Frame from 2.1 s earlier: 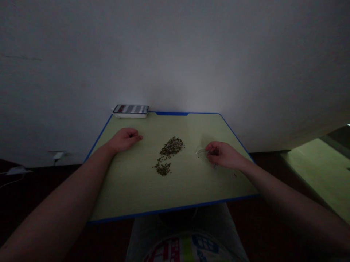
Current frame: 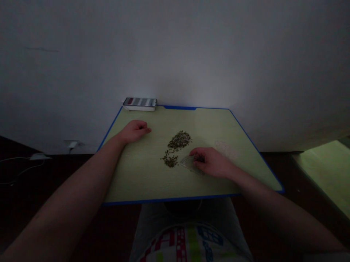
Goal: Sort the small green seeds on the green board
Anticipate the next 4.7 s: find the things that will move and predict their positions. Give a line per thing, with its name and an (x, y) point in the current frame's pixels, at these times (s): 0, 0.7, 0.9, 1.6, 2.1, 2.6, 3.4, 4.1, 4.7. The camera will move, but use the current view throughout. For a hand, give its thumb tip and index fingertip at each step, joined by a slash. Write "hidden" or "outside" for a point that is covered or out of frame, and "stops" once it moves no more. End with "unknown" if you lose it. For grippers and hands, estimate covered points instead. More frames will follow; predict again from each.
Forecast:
clear plastic protractor: (190, 163) (182, 174) (185, 183) (186, 191) (172, 174) (192, 170) (198, 165) (212, 153) (198, 147)
right hand: (197, 163)/(189, 158) (187, 171)/(175, 168) (192, 179)/(181, 177) (196, 189)/(185, 187) (175, 189)/(166, 180) (202, 182)/(190, 173) (205, 171)/(196, 166) (213, 158)/(209, 153) (200, 148)/(196, 147)

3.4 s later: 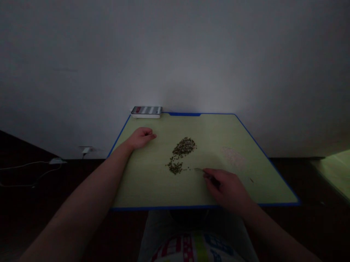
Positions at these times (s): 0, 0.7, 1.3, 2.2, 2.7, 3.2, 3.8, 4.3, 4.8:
clear plastic protractor: (202, 172) (217, 160) (203, 153) (200, 163) (200, 163) (198, 161) (193, 165) (191, 172) (192, 197)
left hand: (156, 136)/(147, 139) (156, 136)/(147, 139) (156, 136)/(147, 139) (156, 127)/(153, 127) (157, 125)/(154, 117) (153, 133)/(152, 133) stops
right hand: (210, 178)/(201, 173) (219, 165)/(215, 159) (204, 155)/(200, 154) (206, 161)/(198, 159) (205, 161)/(197, 159) (202, 158)/(193, 156) (197, 162)/(188, 159) (196, 169)/(187, 167) (198, 192)/(189, 191)

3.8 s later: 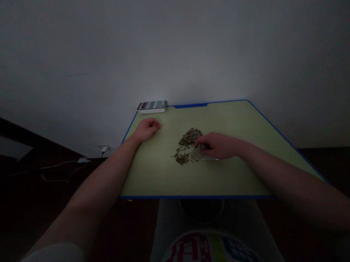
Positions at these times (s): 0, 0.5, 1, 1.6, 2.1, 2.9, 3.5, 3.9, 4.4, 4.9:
clear plastic protractor: (200, 155) (199, 162) (200, 187) (205, 187) (204, 188) (197, 158) (197, 158) (200, 163) (198, 164) (237, 159)
right hand: (205, 152)/(195, 149) (204, 159)/(194, 158) (207, 182)/(196, 181) (212, 186)/(204, 184) (211, 186)/(204, 184) (208, 159)/(201, 161) (205, 158)/(199, 162) (208, 161)/(205, 166) (206, 162)/(205, 169) (237, 155)/(243, 165)

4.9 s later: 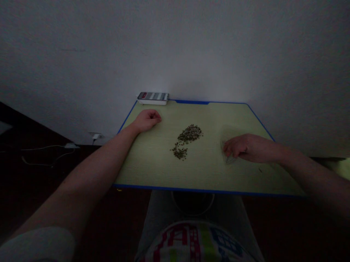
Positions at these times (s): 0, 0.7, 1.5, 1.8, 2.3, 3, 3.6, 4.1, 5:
clear plastic protractor: (232, 158) (197, 157) (191, 152) (189, 152) (184, 154) (187, 151) (185, 153) (183, 153) (180, 169)
right hand: (232, 154)/(237, 163) (204, 159)/(198, 159) (194, 156)/(187, 154) (191, 154)/(185, 153) (186, 155)/(180, 155) (191, 154)/(185, 153) (189, 155)/(182, 153) (187, 154)/(180, 153) (185, 165)/(179, 168)

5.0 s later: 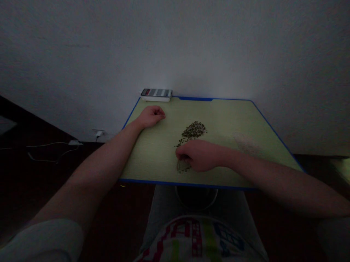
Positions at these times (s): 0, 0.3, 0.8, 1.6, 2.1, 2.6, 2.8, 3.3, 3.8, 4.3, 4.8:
clear plastic protractor: (185, 164) (191, 170) (191, 173) (199, 179) (211, 165) (204, 157) (202, 153) (199, 153) (196, 154) (195, 155) (191, 158)
right hand: (190, 161)/(183, 163) (198, 165)/(191, 167) (197, 168)/(190, 170) (205, 178)/(198, 180) (219, 169)/(212, 165) (215, 162)/(203, 160) (213, 155)/(201, 154) (208, 154)/(197, 153) (206, 155)/(196, 154) (203, 155)/(193, 155) (199, 158)/(189, 158)

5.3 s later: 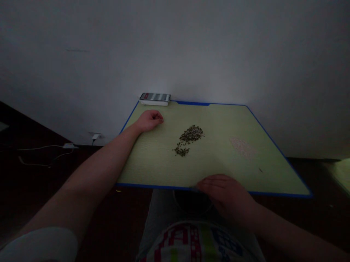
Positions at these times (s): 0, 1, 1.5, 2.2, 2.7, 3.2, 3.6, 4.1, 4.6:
clear plastic protractor: (195, 188) (190, 161) (185, 153) (181, 155) (172, 167) (188, 188) (196, 190) (174, 181) (193, 189)
right hand: (211, 191)/(195, 191) (199, 165)/(190, 161) (191, 159)/(182, 152) (189, 159)/(180, 155) (182, 170)/(173, 169) (199, 197)/(187, 191) (210, 195)/(195, 191) (186, 181)/(174, 182) (205, 193)/(192, 194)

